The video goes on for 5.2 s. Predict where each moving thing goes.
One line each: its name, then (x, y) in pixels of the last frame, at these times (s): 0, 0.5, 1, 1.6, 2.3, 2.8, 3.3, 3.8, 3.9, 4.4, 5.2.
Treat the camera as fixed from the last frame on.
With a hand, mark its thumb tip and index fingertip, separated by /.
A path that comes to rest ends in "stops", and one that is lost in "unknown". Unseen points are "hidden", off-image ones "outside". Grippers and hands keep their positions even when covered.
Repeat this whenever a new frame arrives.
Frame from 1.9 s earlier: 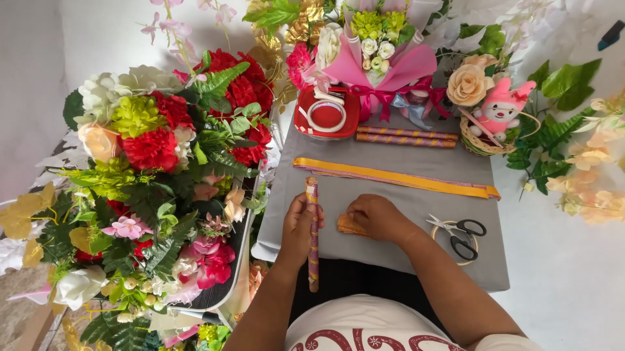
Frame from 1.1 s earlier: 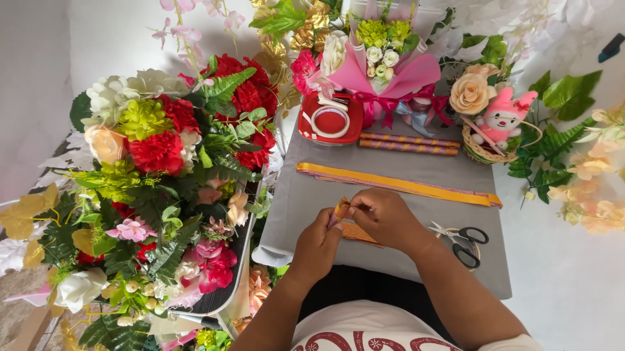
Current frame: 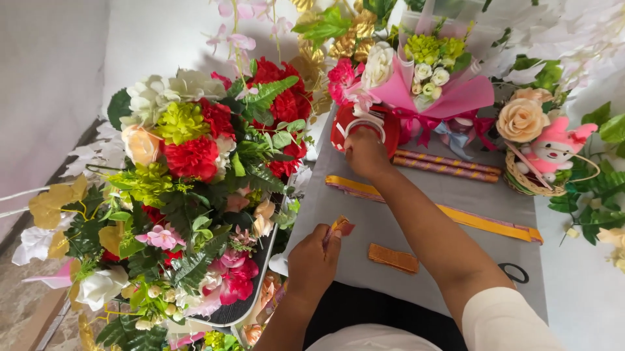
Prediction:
purple and yellow striped stick: (328, 238) (334, 238) (330, 242) (319, 293) (411, 271) (391, 325) (392, 304) (384, 307) (381, 305) (339, 279) (337, 274)
short orange ribbon piece: (344, 226) (351, 230) (347, 230) (386, 248) (424, 268) (427, 287) (420, 271) (412, 275) (408, 268) (336, 227) (331, 221)
left hand: (336, 234)/(331, 242) (342, 237)/(335, 249) (339, 236)/(333, 249) (383, 256)/(371, 264) (411, 271)/(406, 277) (415, 292)/(426, 307) (412, 282)/(419, 272) (395, 272)/(412, 293) (393, 270)/(400, 286) (338, 235)/(339, 233) (334, 231)/(336, 232)
right hand: (352, 148)/(350, 155) (351, 150)/(357, 156) (356, 148)/(352, 153) (389, 248)/(402, 256) (429, 272)/(428, 267) (434, 295)/(421, 270) (429, 277)/(426, 254) (416, 282)/(404, 260) (406, 273)/(401, 254) (358, 153)/(354, 160) (351, 211)/(346, 207)

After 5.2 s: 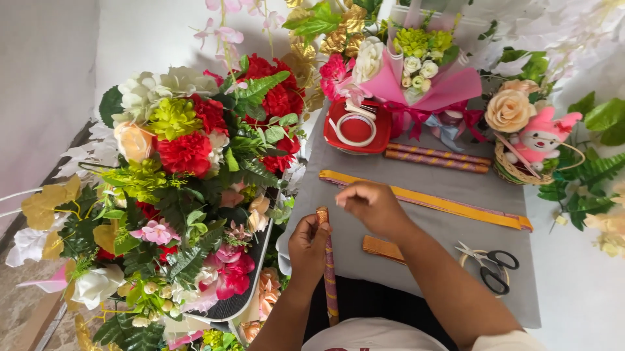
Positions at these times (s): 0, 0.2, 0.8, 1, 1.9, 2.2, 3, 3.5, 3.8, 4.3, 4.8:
purple and yellow striped stick: (329, 265) (335, 268) (346, 270) (347, 273) (382, 245) (323, 272) (342, 270) (347, 266) (352, 272) (358, 276) (369, 238)
short orange ribbon piece: (322, 214) (332, 217) (348, 222) (351, 223) hidden hidden hidden hidden hidden hidden hidden
short orange ribbon piece: hidden hidden hidden hidden hidden hidden hidden (395, 224) (380, 220) (388, 228) (386, 230)
left hand: (326, 224)/(328, 225) (336, 225)/(337, 224) (349, 232)/(353, 229) (350, 234)/(355, 229) (338, 241)/(329, 211) (304, 237)/(299, 224) (346, 222)/(346, 217) (350, 220)/(356, 215) (356, 224)/(369, 222) (377, 234)/(382, 229) (374, 231)/(376, 228)
right hand: (341, 203)/(337, 200) (345, 220)/(343, 206) (354, 224)/(342, 202) (355, 226)/(342, 212) (472, 256)/(471, 246) (386, 296)/(384, 286) (387, 251)/(385, 254) (404, 227)/(400, 230) (392, 238)/(381, 244) (401, 249)/(397, 259) (406, 244)/(399, 249)

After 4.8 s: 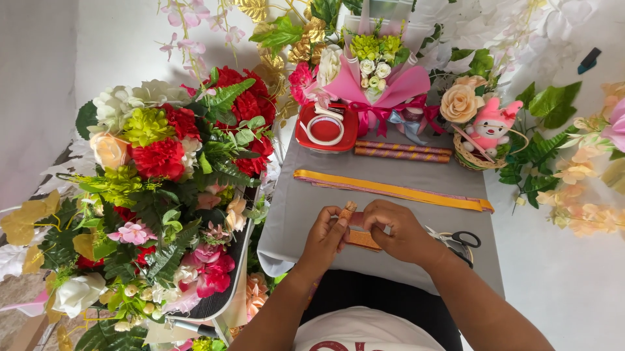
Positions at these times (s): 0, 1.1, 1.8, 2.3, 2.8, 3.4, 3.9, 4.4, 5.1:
purple and yellow striped stick: (339, 226) (297, 218) (324, 226) (354, 231) (337, 266) (353, 255) (347, 263) (338, 263) (325, 258)
short orange ribbon piece: (353, 216) (298, 210) (328, 220) (360, 229) (365, 229) (372, 237) (358, 236) (349, 232) (321, 211)
left hand: (343, 219)/(345, 216) (289, 219)/(287, 218) (331, 221)/(326, 220) (368, 232)/(358, 229) (351, 224)/(360, 230) (355, 240)/(364, 234) (350, 238)/(364, 244) (338, 229)/(361, 239) (324, 218)/(322, 215)
right hand: (371, 227)/(363, 232) (301, 140)/(299, 142) (332, 212)/(333, 219) (367, 218)/(369, 207) (379, 234)/(380, 233) (372, 241)/(368, 240) (365, 237)/(368, 240) (347, 239)/(341, 221) (323, 215)/(316, 201)

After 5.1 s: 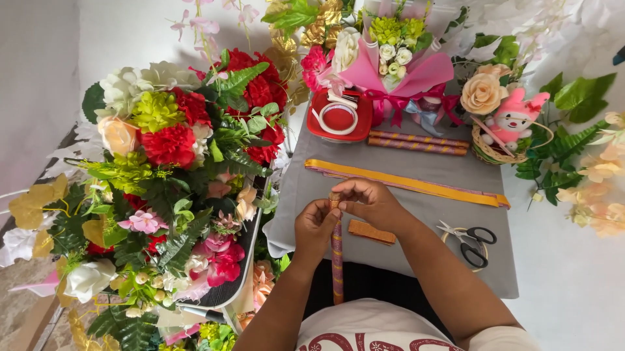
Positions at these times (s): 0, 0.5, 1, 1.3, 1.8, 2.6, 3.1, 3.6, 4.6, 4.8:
purple and yellow striped stick: (337, 250) (332, 248) (342, 253) (358, 257) (335, 249) (336, 254) (337, 237) stops
short orange ribbon piece: (335, 202) (330, 204) (354, 214) (389, 214) (356, 193) (351, 193) stops
black-handled scissors: (467, 239) (467, 239) (464, 234) (462, 235) (483, 236) (475, 235) (482, 231) (467, 228) (471, 230) (469, 234)
left hand: (340, 210)/(337, 206) (334, 210)/(332, 207) (355, 221)/(357, 217) (387, 223)/(390, 219) (356, 200)/(356, 200) (361, 200)/(357, 187) (434, 222)/(437, 219) (430, 221)/(431, 221) (429, 219)/(430, 220) (433, 208)/(433, 211)
right hand: (339, 207)/(332, 192) (366, 195)/(358, 181) (468, 238)/(464, 222) (465, 249)/(458, 231) (475, 250)/(469, 229) (468, 254)/(467, 231) (479, 243)/(471, 227) (466, 241)/(458, 225) stops

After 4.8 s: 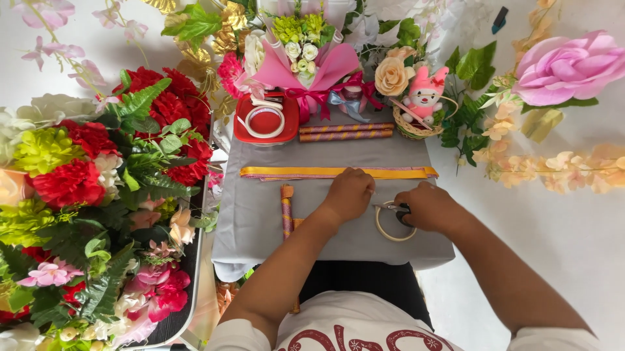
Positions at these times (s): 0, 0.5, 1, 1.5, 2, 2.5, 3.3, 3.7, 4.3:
purple and yellow striped stick: (288, 236) (288, 236) (288, 236) (290, 246) (288, 250) (301, 220) (297, 227) (305, 234) (310, 246)
short orange ribbon piece: (286, 192) (286, 192) (286, 192) (286, 190) (282, 190) (303, 216) (298, 229) (304, 237) (311, 247)
small piece of tape: (372, 192) (322, 205) (311, 205) (296, 181) (287, 180) hidden hidden hidden hidden
left hand: (369, 190)/(370, 192) (315, 216)/(322, 205) (305, 214)/(311, 202) (293, 202)/(279, 199) (288, 206)/(281, 194) (307, 230)/(295, 202) (303, 234)/(298, 221) (308, 240)/(303, 226) (310, 252)/(320, 248)
right hand: (405, 217)/(396, 202) (357, 214)/(355, 201) (315, 203)/(312, 201) (298, 186)/(301, 169) (291, 190)/(292, 168) (317, 215)/(337, 194) (318, 233)/(315, 229) (314, 235)/(317, 232) (314, 254)/(311, 228)

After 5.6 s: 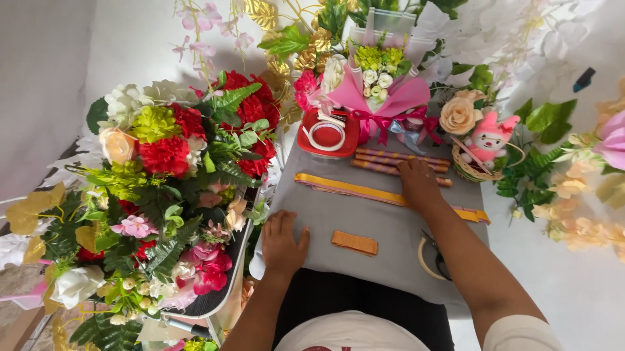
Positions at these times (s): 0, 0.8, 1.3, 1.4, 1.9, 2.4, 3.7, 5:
black-handled scissors: (439, 255) (439, 255) (438, 253) (437, 253) (450, 278) (454, 278) (437, 265) (433, 245)
thin cream tape roll: (436, 257) (436, 257) (436, 257) (436, 257) (441, 259) (449, 259) (443, 257) (459, 263)
left hand: (306, 227)/(294, 216) (303, 229)/(294, 217) (359, 238)/(361, 229) (390, 241)/(396, 232) (420, 241)/(430, 239) (429, 239)/(431, 241) (402, 242)/(402, 243) (394, 231)/(396, 231)
right hand: (404, 179)/(400, 168) (437, 217)/(434, 215) (442, 268)/(441, 249) (441, 267)/(441, 253) (453, 288)/(444, 268) (456, 288)/(448, 268) (439, 278)/(437, 257) (441, 253)/(430, 233)

